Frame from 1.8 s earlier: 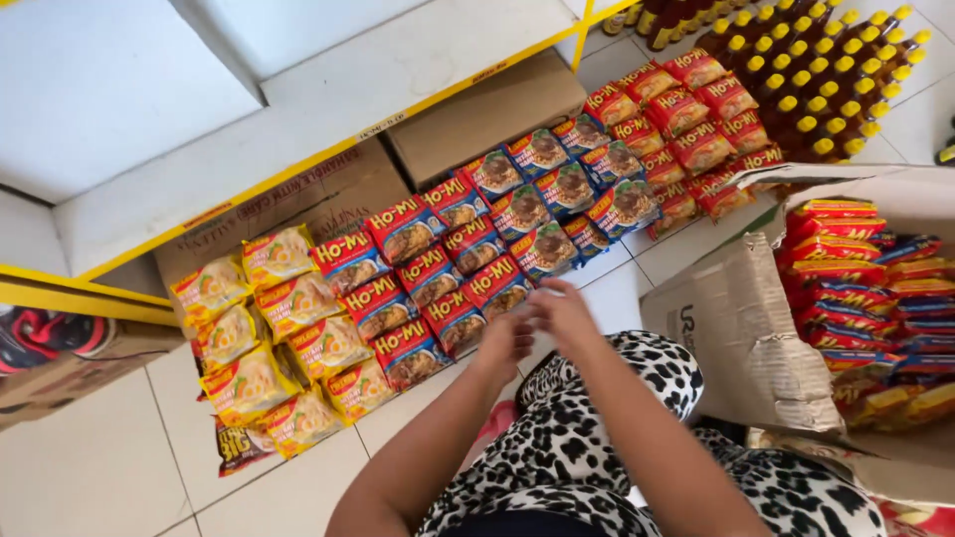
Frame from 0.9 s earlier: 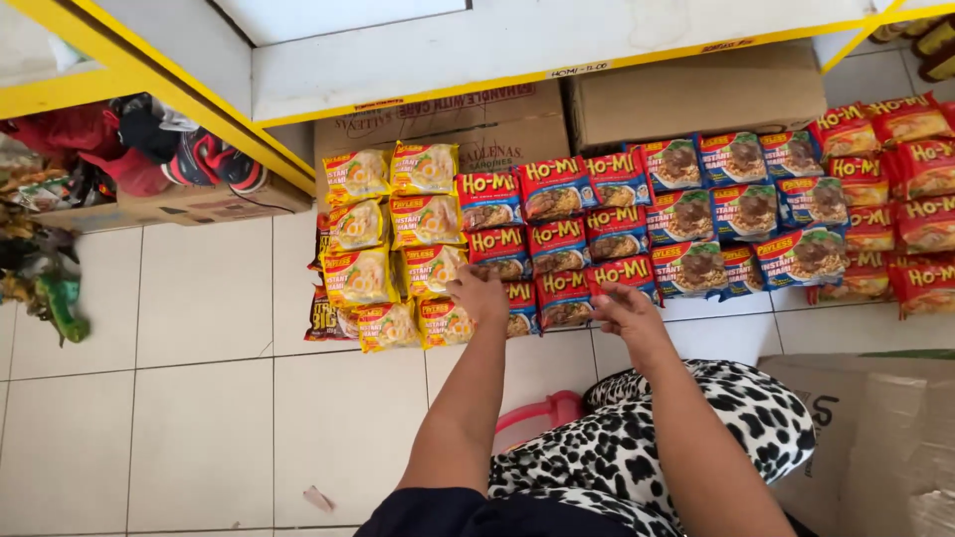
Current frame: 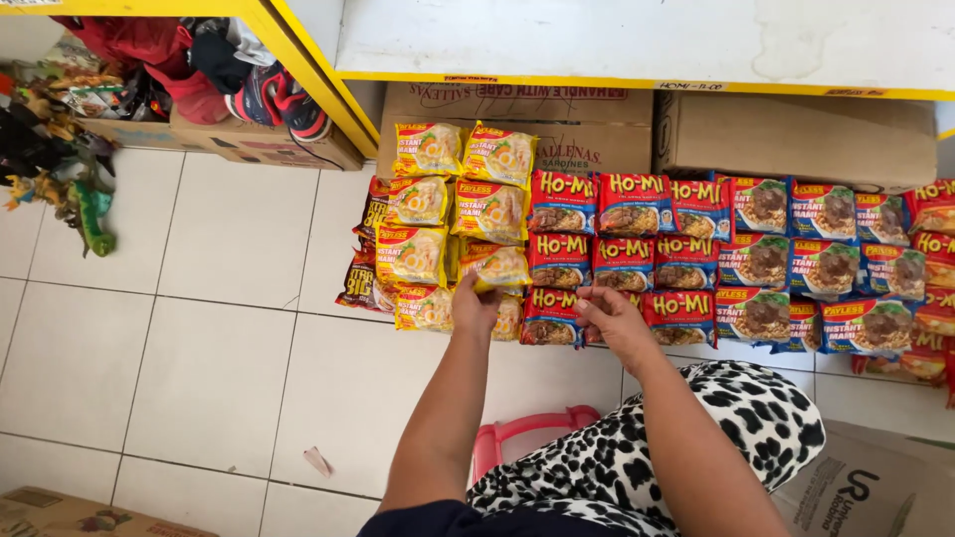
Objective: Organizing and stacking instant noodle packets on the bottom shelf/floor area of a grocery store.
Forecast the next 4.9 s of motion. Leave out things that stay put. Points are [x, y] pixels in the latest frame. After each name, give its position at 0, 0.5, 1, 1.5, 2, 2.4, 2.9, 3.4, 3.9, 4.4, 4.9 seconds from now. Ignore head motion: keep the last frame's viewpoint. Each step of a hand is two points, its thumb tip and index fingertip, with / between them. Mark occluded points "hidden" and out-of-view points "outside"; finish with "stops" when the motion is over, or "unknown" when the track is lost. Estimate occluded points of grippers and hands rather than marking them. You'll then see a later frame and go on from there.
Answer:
yellow Payless noodle packet: [497, 268] [574, 309] [592, 319] [590, 315] [591, 323] [606, 339] [686, 359] outside outside outside outside
yellow Payless noodle packet: [410, 254] [410, 254] [420, 249] [426, 257] [531, 275] [589, 299] [678, 319] outside outside outside outside
left hand: [470, 270]/[477, 268] [517, 300]/[492, 273] [424, 246]/[367, 242] [429, 261]/[393, 261] [509, 290]/[496, 276] [554, 318]/[566, 286] [696, 392]/[691, 320] outside outside outside outside
right hand: [579, 303]/[579, 295] [591, 316]/[600, 288] [605, 324]/[615, 294] [606, 323]/[616, 295] [605, 332]/[612, 301] [621, 336]/[634, 305] [710, 376]/[724, 335] outside outside outside outside

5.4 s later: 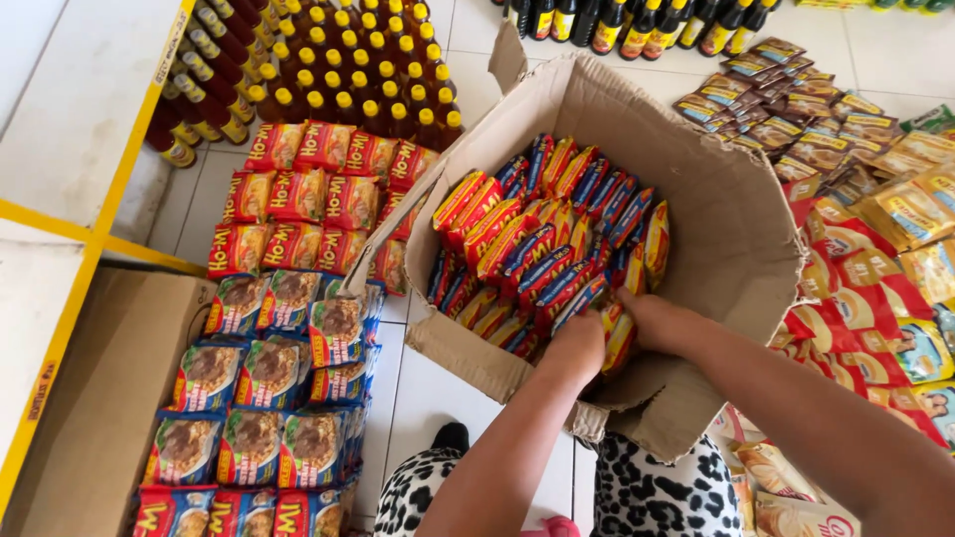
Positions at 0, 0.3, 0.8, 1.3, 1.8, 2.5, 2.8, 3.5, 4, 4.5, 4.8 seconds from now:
yellow Payless noodle packet: [619, 340] [611, 357] [593, 425] [593, 425] [593, 425] hidden hidden hidden hidden hidden hidden
yellow Payless noodle packet: [607, 324] [600, 345] [571, 410] [571, 410] [571, 410] hidden hidden hidden hidden hidden hidden
red and blue Ho-Mi noodle packet: [310, 515] [310, 515] [310, 515] [310, 515] outside outside outside outside outside outside outside
red and blue Ho-Mi noodle packet: [243, 515] [243, 515] [243, 515] [243, 515] [243, 515] [243, 515] [243, 515] outside outside [282, 534] [293, 500]
left hand: [590, 335]/[590, 326] [593, 365]/[594, 366] [516, 418]/[513, 398] outside outside outside outside outside outside outside outside
right hand: [637, 336]/[619, 293] [630, 341]/[617, 324] [552, 374]/[521, 344] outside outside outside outside outside outside outside outside

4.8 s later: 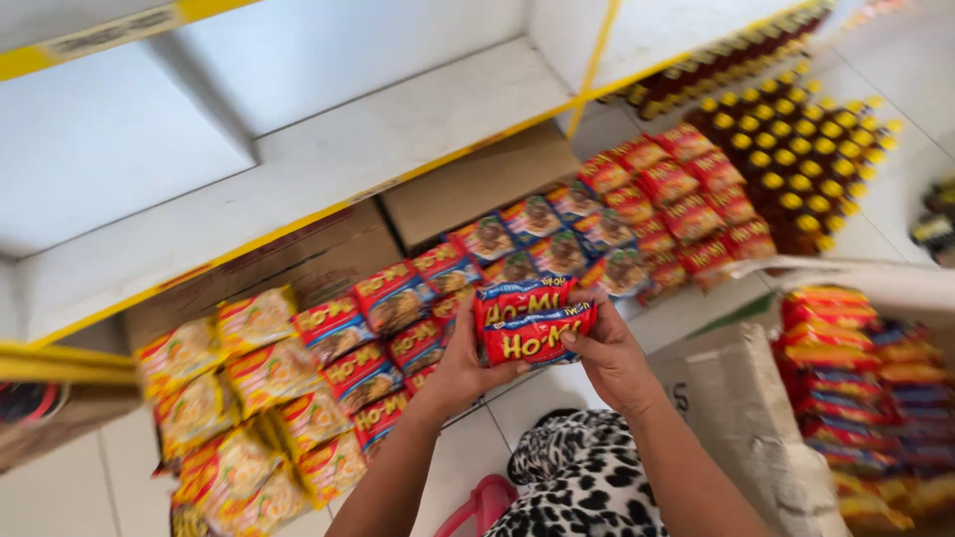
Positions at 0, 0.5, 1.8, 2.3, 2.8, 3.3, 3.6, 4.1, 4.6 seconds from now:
red and blue Ho-Mi noodle packet: [537, 340] [719, 353] [794, 320] [782, 327] [783, 300] [782, 303] [786, 310] hidden hidden
red and blue Ho-Mi noodle packet: [525, 304] [749, 307] [815, 300] [807, 287] [800, 274] [793, 281] [791, 285] hidden hidden
left hand: [529, 372]/[481, 291] [689, 354]/[730, 276] [793, 304]/[800, 283] [801, 301]/[802, 282] [774, 311]/[759, 300] [766, 321]/[761, 306] [774, 317]/[788, 283] [589, 355]/[591, 356] [413, 434]/[387, 438]
right hand: [568, 334]/[574, 299] [766, 363]/[779, 292] [827, 319]/[821, 277] [796, 323]/[794, 295] [780, 343]/[785, 309] [751, 344]/[756, 317] [785, 331]/[795, 306] [605, 348]/[616, 328] [444, 427]/[442, 418]

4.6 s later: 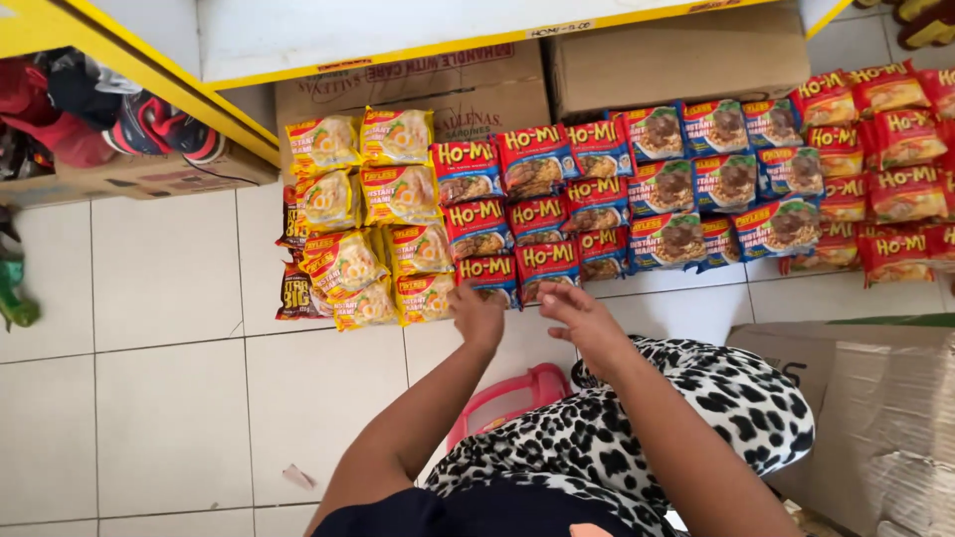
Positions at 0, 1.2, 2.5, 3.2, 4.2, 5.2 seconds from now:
red and blue Ho-Mi noodle packet: [488, 279] [532, 272] [601, 279] [599, 288] [778, 374] outside
red and blue Ho-Mi noodle packet: [546, 270] [546, 270] [549, 256] [581, 263] [742, 322] outside
left hand: [500, 296]/[476, 288] [503, 280]/[496, 278] [547, 271]/[538, 265] [545, 293]/[557, 253] [675, 377]/[730, 294] outside
right hand: [548, 303]/[546, 294] [551, 288]/[588, 253] [602, 301]/[625, 274] [603, 305]/[624, 264] [731, 385]/[778, 298] outside

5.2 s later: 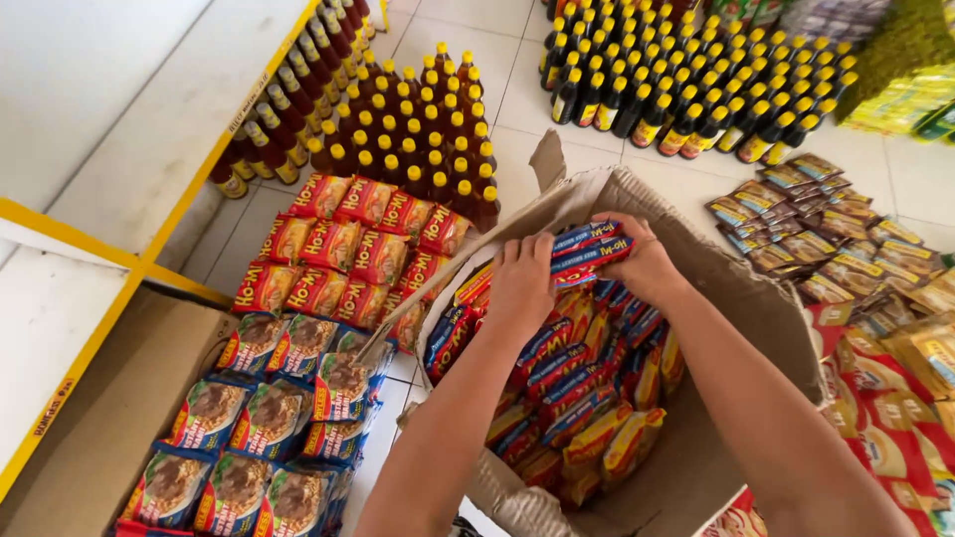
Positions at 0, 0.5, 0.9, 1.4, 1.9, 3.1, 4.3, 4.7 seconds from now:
red and blue Ho-Mi noodle packet: [591, 260] [564, 266] [547, 273] [549, 266] [563, 241] stops
red and blue Ho-Mi noodle packet: [582, 239] [552, 246] [534, 256] [535, 252] [550, 227] stops
left hand: [550, 279]/[550, 239] [528, 283]/[526, 262] [521, 292]/[523, 267] [515, 322]/[517, 297] outside outside outside outside
right hand: [599, 278]/[596, 219] [564, 275]/[580, 218] [546, 285]/[565, 233] [565, 315]/[593, 264] [442, 478]/[439, 443] outside outside outside

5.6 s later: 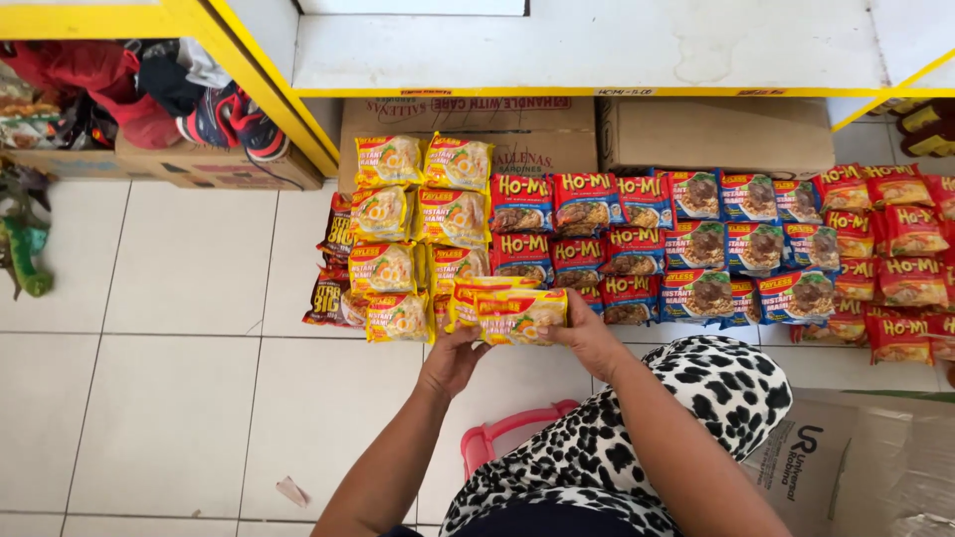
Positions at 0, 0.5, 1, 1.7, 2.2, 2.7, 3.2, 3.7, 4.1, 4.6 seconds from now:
yellow Payless noodle packet: [522, 316] [542, 326] [750, 365] outside outside outside outside outside outside hidden
yellow Payless noodle packet: [486, 297] [527, 290] [685, 302] outside outside outside outside outside outside hidden
left hand: [474, 331]/[463, 299] [513, 355]/[508, 290] [659, 371]/[659, 298] outside outside outside outside outside [843, 415]/[850, 396] [615, 364]/[617, 359]
right hand: [538, 333]/[543, 297] [558, 336]/[568, 287] [708, 373]/[731, 317] outside outside outside outside outside [859, 419]/[873, 402] [656, 351]/[657, 336]

